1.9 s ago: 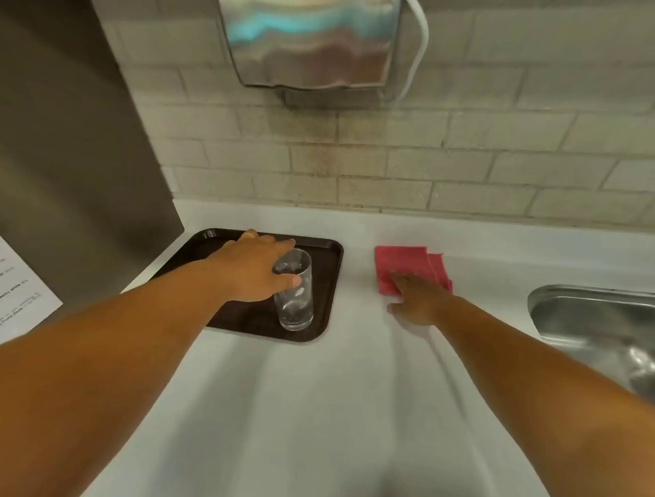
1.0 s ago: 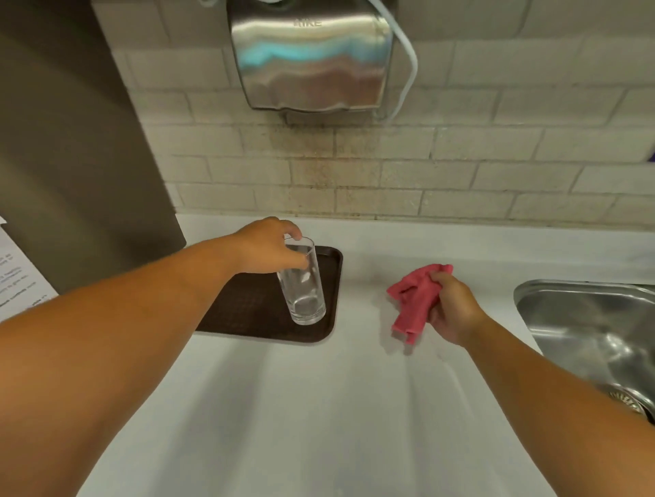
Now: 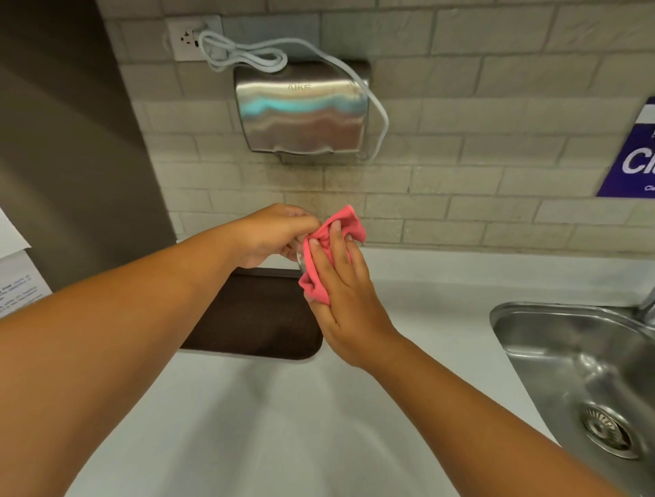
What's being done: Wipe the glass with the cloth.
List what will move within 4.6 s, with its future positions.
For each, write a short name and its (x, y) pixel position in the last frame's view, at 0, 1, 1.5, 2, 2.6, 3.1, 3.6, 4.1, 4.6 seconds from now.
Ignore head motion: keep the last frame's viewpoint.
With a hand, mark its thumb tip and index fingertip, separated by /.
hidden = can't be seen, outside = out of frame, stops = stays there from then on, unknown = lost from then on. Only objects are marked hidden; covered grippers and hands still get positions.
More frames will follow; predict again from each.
clear drinking glass: (304, 264) (322, 283) (315, 275) (328, 278) (316, 274) (324, 276) (337, 248) (322, 245) (333, 251)
pink cloth: (330, 251) (343, 257) (333, 261) (340, 267) (334, 248) (345, 271) (359, 251) (356, 253) (354, 255)
left hand: (319, 230)/(316, 240) (330, 232)/(326, 239) (327, 225)/(325, 232) (330, 224)/(329, 235) (325, 225)/(319, 232) (336, 224)/(332, 236) (345, 285)/(335, 284) (334, 280)/(348, 277) (335, 278)/(343, 290)
right hand: (310, 281)/(314, 236) (328, 252)/(338, 223) (321, 283)/(336, 238) (344, 236)/(339, 227) (326, 265)/(328, 225) (314, 268)/(345, 220) (330, 249)/(365, 211) unknown

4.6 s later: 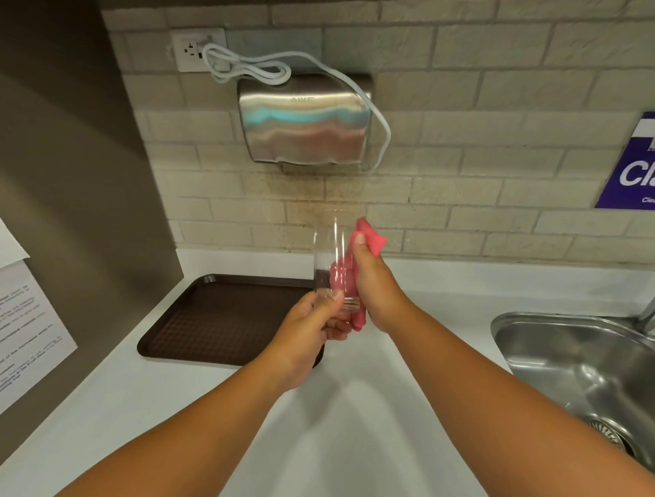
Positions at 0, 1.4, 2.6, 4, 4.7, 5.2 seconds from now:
clear drinking glass: (336, 262) (317, 264) (330, 268) (324, 252) (322, 254) (342, 267)
pink cloth: (357, 266) (352, 260) (355, 234) (360, 262) (349, 247) (361, 261)
left hand: (338, 290)/(345, 301) (339, 288)/(340, 290) (328, 290)/(344, 306) (337, 284)/(345, 275) (317, 279)/(348, 276) (332, 293)/(353, 295)
right hand: (349, 229)/(350, 222) (328, 278)/(335, 232) (347, 231)/(350, 210) (328, 295)/(337, 242) (322, 267)/(338, 218) (354, 228)/(356, 214)

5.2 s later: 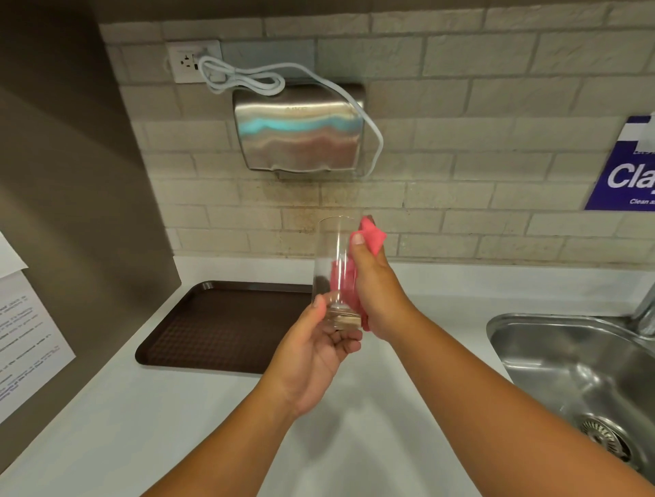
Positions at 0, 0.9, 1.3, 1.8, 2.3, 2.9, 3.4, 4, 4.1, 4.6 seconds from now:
clear drinking glass: (338, 273) (325, 267) (319, 274) (336, 281) (345, 289) (352, 278) (323, 269) (354, 285) (348, 284) (329, 279)
pink cloth: (356, 266) (354, 238) (348, 265) (359, 266) (372, 280) (362, 272) (358, 279) (371, 281) (369, 279) (359, 261)
left hand: (327, 298)/(349, 300) (324, 278)/(335, 280) (307, 282)/(330, 285) (311, 296)/(343, 294) (342, 296)/(339, 287) (333, 284)/(358, 283) (329, 280)/(324, 285) (334, 291)/(340, 286) (351, 290)/(328, 276) (342, 291)/(316, 269)
right hand: (349, 234)/(351, 220) (330, 246)/(342, 208) (325, 272)/(338, 237) (352, 243)/(352, 220) (369, 258)/(365, 236) (383, 241)/(369, 234) (333, 294)/(336, 249) (386, 236)/(367, 239) (389, 238)/(369, 238) (342, 274)/(345, 237)

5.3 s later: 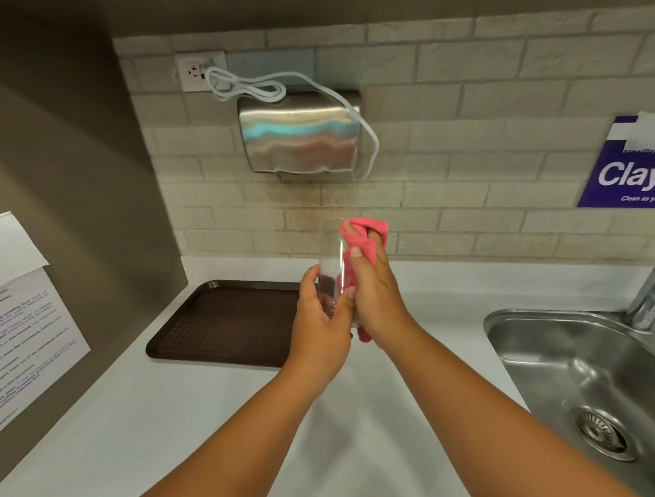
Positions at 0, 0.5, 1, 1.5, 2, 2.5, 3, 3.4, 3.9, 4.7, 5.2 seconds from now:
clear drinking glass: (334, 268) (325, 270) (349, 271) (318, 256) (351, 254) (326, 247) (345, 267) (342, 262) (344, 265) (351, 282) (334, 279)
pink cloth: (359, 251) (347, 261) (362, 269) (344, 260) (362, 256) (350, 249) (360, 269) (362, 258) (361, 267) (370, 276) (376, 287)
left hand: (351, 285)/(319, 260) (337, 276)/(321, 259) (328, 276)/(340, 264) (321, 264)/(325, 266) (326, 263)/(354, 260) (326, 258)/(341, 254) (339, 268)/(340, 269) (344, 267)/(347, 266) (332, 262)/(344, 261) (349, 297)/(354, 272) (337, 303)/(338, 276)
right hand: (351, 243)/(348, 219) (339, 262)/(352, 233) (391, 239)/(355, 238) (344, 252)/(338, 235) (385, 212)/(372, 210) (332, 260)/(341, 225) (367, 230)/(363, 217) (374, 233)/(351, 226) (378, 236)/(344, 254) (404, 243)/(354, 248) (385, 249)/(364, 257)

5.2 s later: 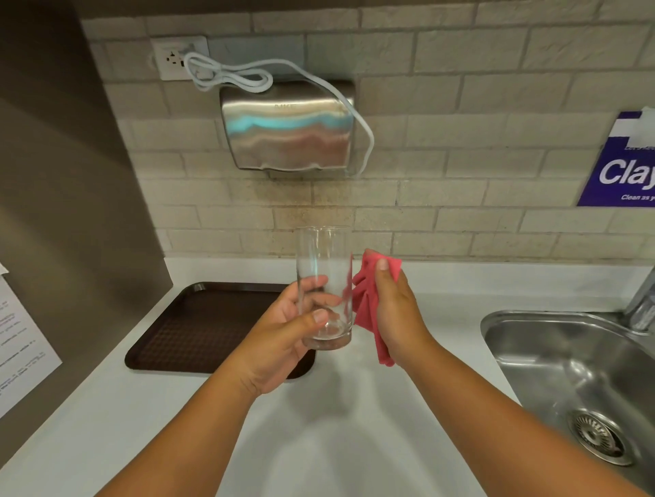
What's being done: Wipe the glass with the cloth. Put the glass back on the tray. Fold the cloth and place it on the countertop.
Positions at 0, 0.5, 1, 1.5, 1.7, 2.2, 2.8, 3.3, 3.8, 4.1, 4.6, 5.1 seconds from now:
clear drinking glass: (325, 288) (314, 294) (327, 325) (329, 306) (323, 296) (345, 291) (305, 311) (284, 326) (289, 329) (288, 322) stops
pink cloth: (372, 295) (345, 311) (356, 320) (350, 310) (348, 312) (361, 298) (355, 310) (370, 351) (383, 364) (380, 358) (378, 350) (390, 349)
left hand: (329, 316)/(330, 283) (331, 321)/(316, 292) (325, 342)/(341, 329) (335, 323)/(326, 312) (349, 321)/(310, 294) (360, 331)/(336, 300) (326, 337)/(300, 322) (300, 354)/(275, 335) (304, 360)/(279, 341) (320, 350)/(294, 318) (362, 322)/(360, 322) (364, 331)/(364, 323)
right hand: (381, 255)/(358, 262) (345, 275)/(324, 282) (381, 281)/(346, 288) (373, 272)/(335, 286) (354, 273)/(327, 287) (341, 275)/(335, 279) (350, 286)/(343, 277) (385, 349)/(364, 351) (404, 363)/(382, 365) (396, 357)/(373, 360) (404, 352)/(386, 347) (437, 334)/(422, 342)

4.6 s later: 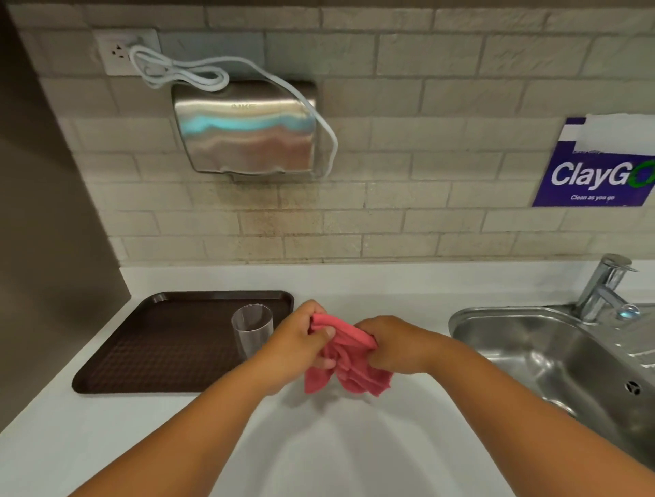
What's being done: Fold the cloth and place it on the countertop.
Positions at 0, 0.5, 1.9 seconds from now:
pink cloth: (346, 358) (359, 355) (356, 313)
left hand: (329, 330)/(327, 330) (332, 338)/(332, 331) (346, 327)/(348, 307)
right hand: (372, 358)/(355, 354) (405, 337)/(390, 346) (370, 330)/(361, 309)

